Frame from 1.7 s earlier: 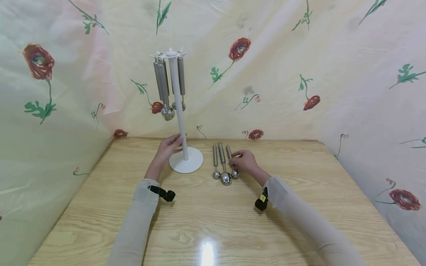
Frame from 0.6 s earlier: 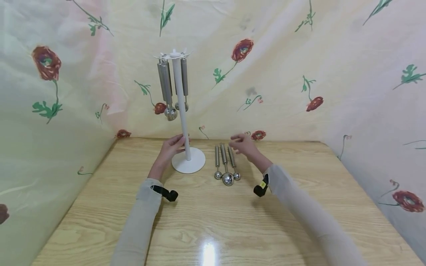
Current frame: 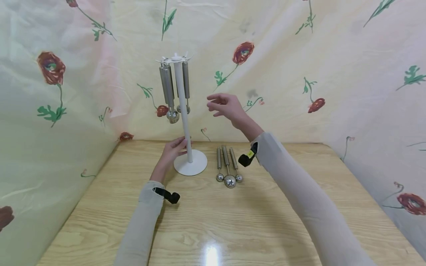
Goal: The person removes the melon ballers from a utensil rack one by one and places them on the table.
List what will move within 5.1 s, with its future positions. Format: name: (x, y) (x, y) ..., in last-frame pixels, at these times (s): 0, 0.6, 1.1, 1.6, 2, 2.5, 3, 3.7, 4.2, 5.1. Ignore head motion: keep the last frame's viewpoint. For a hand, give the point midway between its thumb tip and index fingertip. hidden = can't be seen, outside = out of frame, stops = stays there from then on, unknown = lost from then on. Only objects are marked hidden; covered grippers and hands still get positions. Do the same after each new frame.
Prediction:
small oval steel melon baller: (187, 89) (187, 89) (187, 89) (188, 89) (189, 89) (191, 86) (197, 84) (214, 109) (232, 130) (244, 156)
right hand: (214, 101) (198, 88) (195, 89) (194, 91) (195, 91) (197, 88) (203, 87) (221, 112) (239, 132) (250, 157)

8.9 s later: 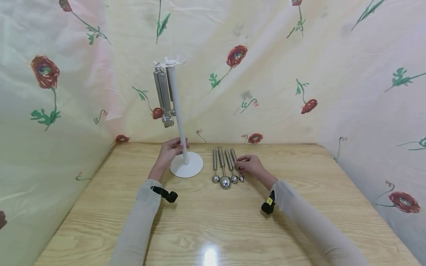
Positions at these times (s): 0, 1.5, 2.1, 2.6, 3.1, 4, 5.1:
small steel melon baller: hidden (184, 100) (184, 100) (185, 99) (185, 99) (192, 97) (240, 140)
right hand: (243, 161) (212, 106) (198, 100) (193, 101) (191, 106) (198, 104) (247, 142)

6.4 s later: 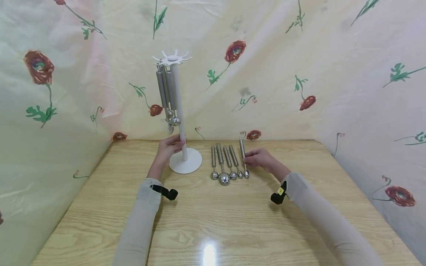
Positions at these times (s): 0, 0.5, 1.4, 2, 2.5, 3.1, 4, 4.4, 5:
small steel melon baller: (244, 157) (242, 159) (237, 160) (236, 161) (231, 162) stops
round steel melon baller: (172, 98) (172, 98) (172, 98) (172, 98) (172, 98) (172, 98) (172, 98) (172, 98) (181, 99)
right hand: (251, 158) (250, 160) (248, 160) (248, 159) (248, 159) (247, 151) (204, 111) (196, 105) (194, 106)

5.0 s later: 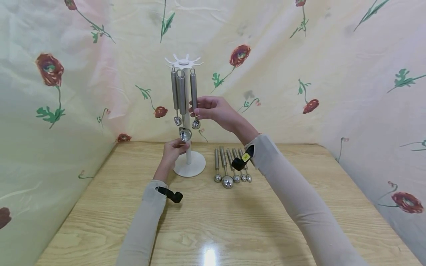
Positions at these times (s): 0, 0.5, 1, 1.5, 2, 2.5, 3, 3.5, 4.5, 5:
round steel melon baller: (194, 100) (194, 101) (197, 98) (216, 107) (236, 125) (248, 142) (252, 154) (253, 159) (252, 161) (250, 163)
right hand: (199, 108) (201, 108) (203, 105) (221, 113) (242, 128) (255, 144) (258, 155) (259, 159) (258, 162) (258, 163)

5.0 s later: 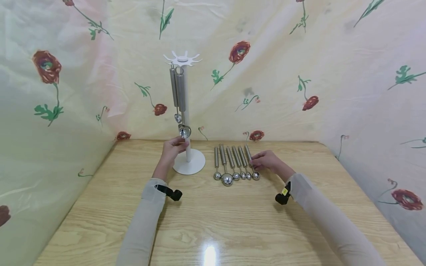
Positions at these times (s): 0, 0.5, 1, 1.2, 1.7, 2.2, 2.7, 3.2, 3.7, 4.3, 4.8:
round steel melon baller: (250, 160) (248, 162) (245, 160) (246, 159) (246, 159) (242, 165) stops
right hand: (257, 161) (257, 161) (256, 160) (256, 159) (256, 158) (256, 156) (251, 151) (234, 136) (211, 119) (194, 106) (193, 105)

